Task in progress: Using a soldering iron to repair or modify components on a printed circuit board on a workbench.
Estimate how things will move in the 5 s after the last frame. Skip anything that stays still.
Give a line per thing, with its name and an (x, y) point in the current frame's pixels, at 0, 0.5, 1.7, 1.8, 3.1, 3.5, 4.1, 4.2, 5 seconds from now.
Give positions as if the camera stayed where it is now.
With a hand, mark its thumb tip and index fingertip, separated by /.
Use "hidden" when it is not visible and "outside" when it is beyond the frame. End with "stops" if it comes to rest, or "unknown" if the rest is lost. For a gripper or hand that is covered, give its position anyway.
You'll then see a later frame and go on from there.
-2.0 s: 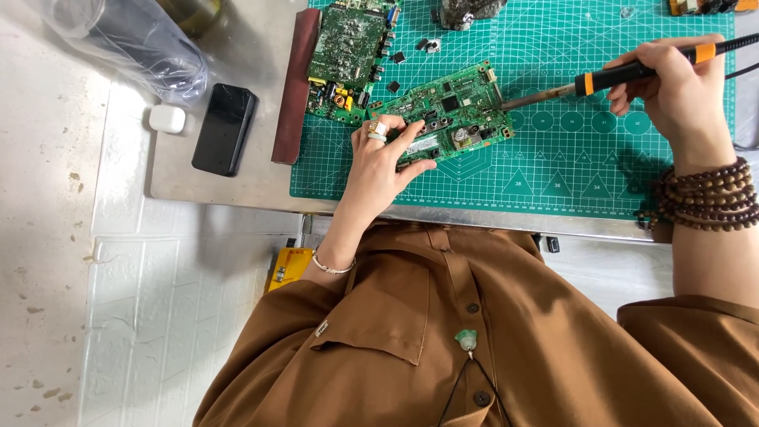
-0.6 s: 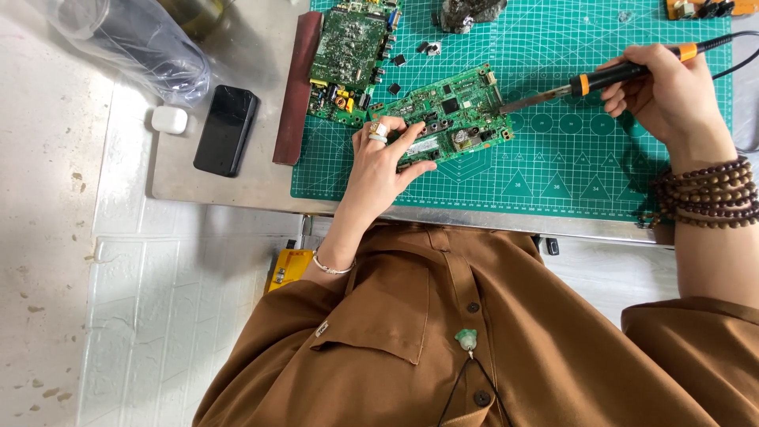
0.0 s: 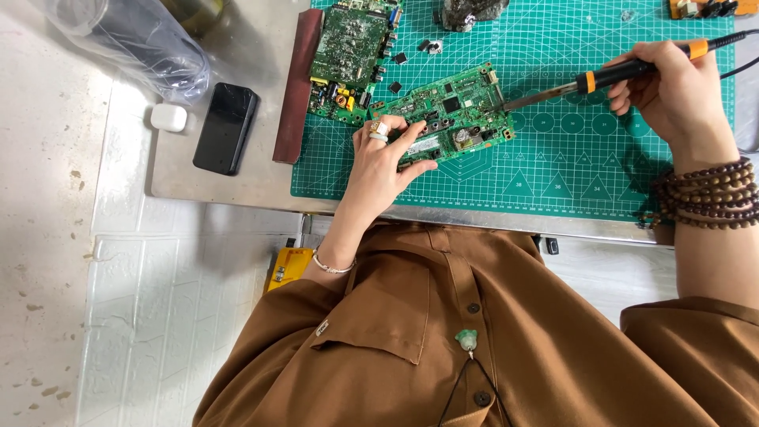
black and orange soldering iron: (607, 76) (602, 78) (603, 75) (603, 75) (602, 76) (606, 74) (604, 67) stops
right hand: (634, 48)/(616, 69) (629, 48)/(606, 71) (631, 44)/(609, 67) (630, 45)/(607, 67) (631, 46)/(606, 65) (633, 45)/(611, 66) (624, 39)/(611, 57) (623, 36)/(612, 57) (624, 28)/(615, 57)

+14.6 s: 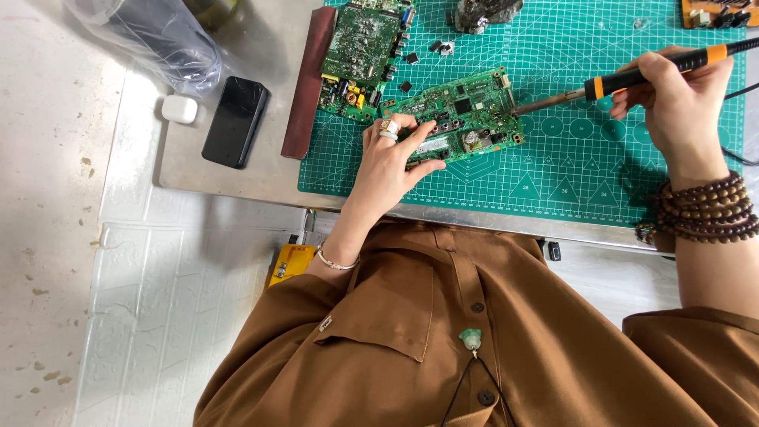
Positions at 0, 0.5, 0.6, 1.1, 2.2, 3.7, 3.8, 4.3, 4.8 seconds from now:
right hand: (638, 54)/(629, 78) (638, 58)/(629, 82) (636, 65)/(629, 86) (635, 55)/(627, 79) (641, 51)/(636, 76) (643, 47)/(639, 69) (644, 47)/(641, 69) (641, 53)/(644, 79) (639, 49)/(636, 79)

